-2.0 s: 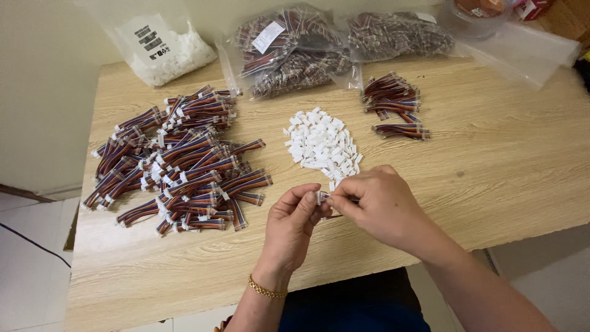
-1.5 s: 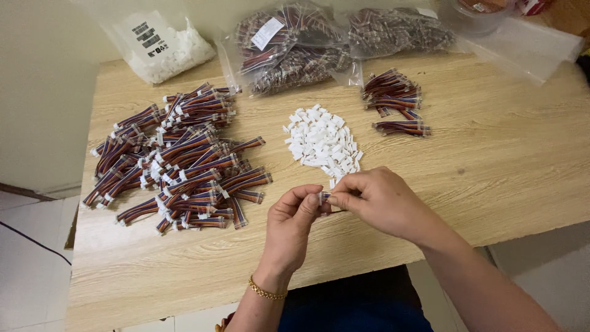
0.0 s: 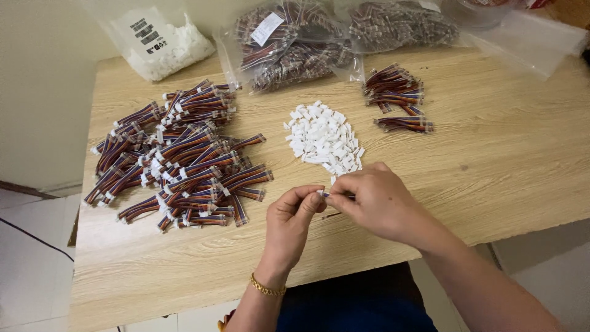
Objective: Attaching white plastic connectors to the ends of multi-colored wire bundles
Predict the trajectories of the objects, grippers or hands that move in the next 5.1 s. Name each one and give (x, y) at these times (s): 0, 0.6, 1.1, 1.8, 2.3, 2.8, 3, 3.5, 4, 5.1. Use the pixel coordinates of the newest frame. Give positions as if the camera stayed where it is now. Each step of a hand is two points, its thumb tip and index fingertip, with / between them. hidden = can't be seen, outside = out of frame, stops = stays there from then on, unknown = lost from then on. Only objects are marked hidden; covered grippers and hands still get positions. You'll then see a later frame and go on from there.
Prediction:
multi-colored wire bundle: (336, 196) (339, 197) (338, 197) (336, 200) (333, 201) (336, 183) (339, 175) (339, 177) (334, 177) (336, 183)
white plastic connector: (321, 194) (319, 199) (319, 199) (321, 199) (319, 200) (302, 181) (304, 168) (303, 171) (299, 170) (305, 175)
left hand: (317, 194)/(321, 187) (315, 196)/(320, 190) (313, 196)/(323, 193) (317, 198)/(323, 193) (320, 204)/(324, 197) (293, 180)/(302, 172) (289, 184)/(307, 180) (301, 186)/(308, 186) (311, 193)/(315, 192) (314, 191)/(318, 192)
right hand: (333, 198)/(341, 203) (330, 201)/(335, 206) (332, 202)/(334, 208) (334, 200)/(336, 210) (330, 202)/(340, 212) (347, 194)/(348, 200) (346, 186)/(348, 193) (344, 185)/(346, 192) (340, 185)/(345, 194) (330, 186)/(326, 181)

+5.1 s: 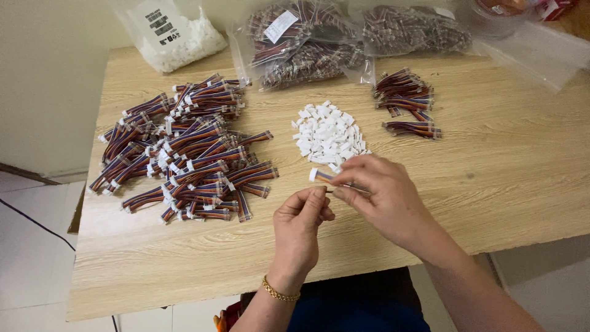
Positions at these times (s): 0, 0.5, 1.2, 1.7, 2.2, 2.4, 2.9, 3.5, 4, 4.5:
multi-colored wire bundle: (343, 184) (347, 188) (347, 192) (339, 199) stops
white plastic connector: (313, 174) (322, 179) (323, 185) (318, 196) stops
left hand: (320, 191)/(324, 192) (320, 196)/(326, 196) (317, 187)/(321, 178) (316, 196)/(322, 185) stops
right hand: (338, 187)/(334, 181) (335, 196)/(340, 195) (336, 200)/(338, 205) (330, 215)/(338, 218) (337, 206)/(345, 210) (337, 206)/(342, 209) (335, 203)/(342, 207) (334, 206)/(341, 210) (334, 206)/(345, 211) (337, 200)/(343, 205)

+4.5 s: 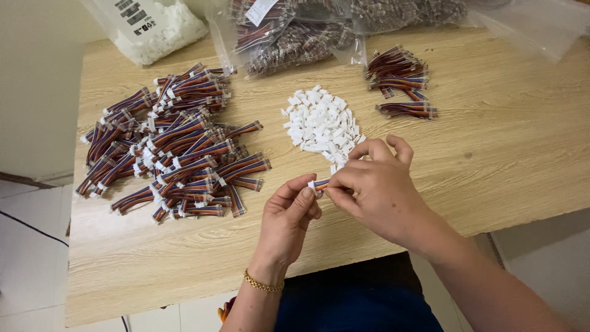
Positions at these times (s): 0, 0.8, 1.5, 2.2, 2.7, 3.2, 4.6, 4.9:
multi-colored wire bundle: (333, 185) (331, 185) (329, 187) (187, 140) hidden hidden hidden hidden
white plastic connector: (312, 186) (312, 186) (310, 187) (154, 143) hidden hidden hidden hidden
multi-colored wire bundle: hidden hidden hidden hidden (400, 110) (395, 98) (360, 191) (360, 191)
left hand: (309, 189)/(313, 177) (312, 190)/(313, 177) (310, 190)/(312, 178) (172, 153)/(168, 139) (124, 154)/(116, 150) (215, 173)/(203, 160) (359, 188)/(360, 193) (361, 190)/(363, 196)
right hand: (331, 190)/(337, 194) (327, 191)/(331, 195) (324, 191)/(328, 196) (362, 155)/(353, 144) (411, 105)/(423, 104) (423, 101)/(423, 102) (380, 175)/(378, 164) (379, 173)/(377, 164)

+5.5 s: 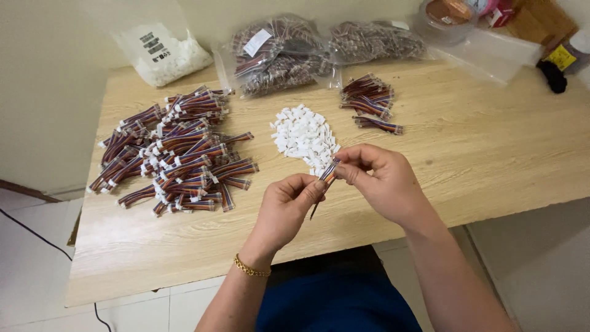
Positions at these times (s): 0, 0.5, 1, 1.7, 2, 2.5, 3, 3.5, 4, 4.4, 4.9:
multi-colored wire bundle: (324, 180) (332, 180) (319, 195) (320, 192) (340, 185) (335, 183) (315, 186) (309, 193) stops
white plastic connector: hidden hidden hidden hidden (316, 177) (306, 178) (299, 187) (297, 193) stops
left hand: (322, 183)/(325, 188) (311, 193)/(314, 197) (307, 192)/(308, 193) (305, 188)/(306, 186) (318, 186)/(314, 175) (302, 175)/(303, 170) (292, 182)/(301, 177) (289, 187)/(299, 183) stops
right hand: (336, 169)/(336, 160) (353, 171)/(354, 155) (314, 192)/(320, 193) (321, 189)/(323, 196) (337, 182)/(335, 187) (331, 181)/(333, 188) (315, 187)/(318, 193) (309, 192)/(314, 201) stops

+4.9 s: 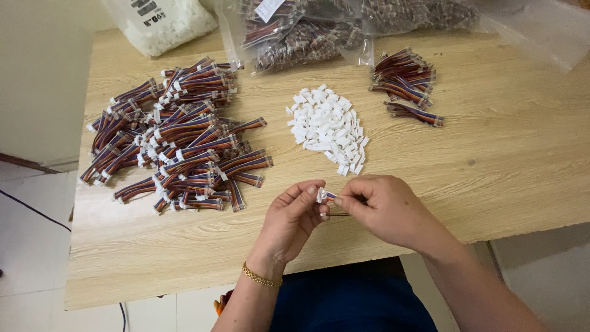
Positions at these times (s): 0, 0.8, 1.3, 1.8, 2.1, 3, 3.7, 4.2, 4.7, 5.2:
right hand: (342, 201)/(346, 208) (341, 197)/(346, 204) (341, 198)/(349, 207) (338, 195)/(339, 204) (336, 194)/(336, 201) (338, 186)/(330, 194) (336, 192)/(333, 198) (333, 189)/(330, 196) (329, 188)/(331, 197) (335, 189)/(335, 193)

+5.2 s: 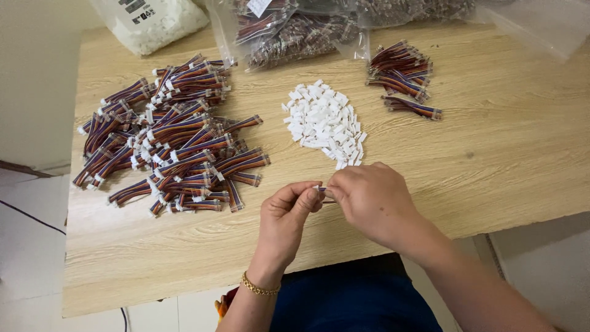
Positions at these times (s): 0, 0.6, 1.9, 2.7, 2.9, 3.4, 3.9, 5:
multi-colored wire bundle: (334, 191) (339, 194) (335, 197) (333, 190) (333, 179) (338, 172) (332, 172) (330, 185)
white plastic connector: (317, 188) (319, 191) (317, 196) (318, 186) (307, 175) (311, 163) (306, 166) (307, 183)
left hand: (313, 190)/(318, 184) (317, 189)/(321, 184) (314, 195)/(317, 189) (316, 183)/(319, 179) (295, 167)/(303, 160) (309, 174)/(315, 176) (308, 177)/(312, 179) (301, 180)/(309, 176)
right hand: (333, 186)/(333, 191) (334, 194)/(338, 200) (331, 194)/(335, 203) (329, 186)/(332, 193) (342, 183)/(339, 188) (343, 175)/(342, 183) (327, 177)/(322, 172) (321, 207)/(327, 211)

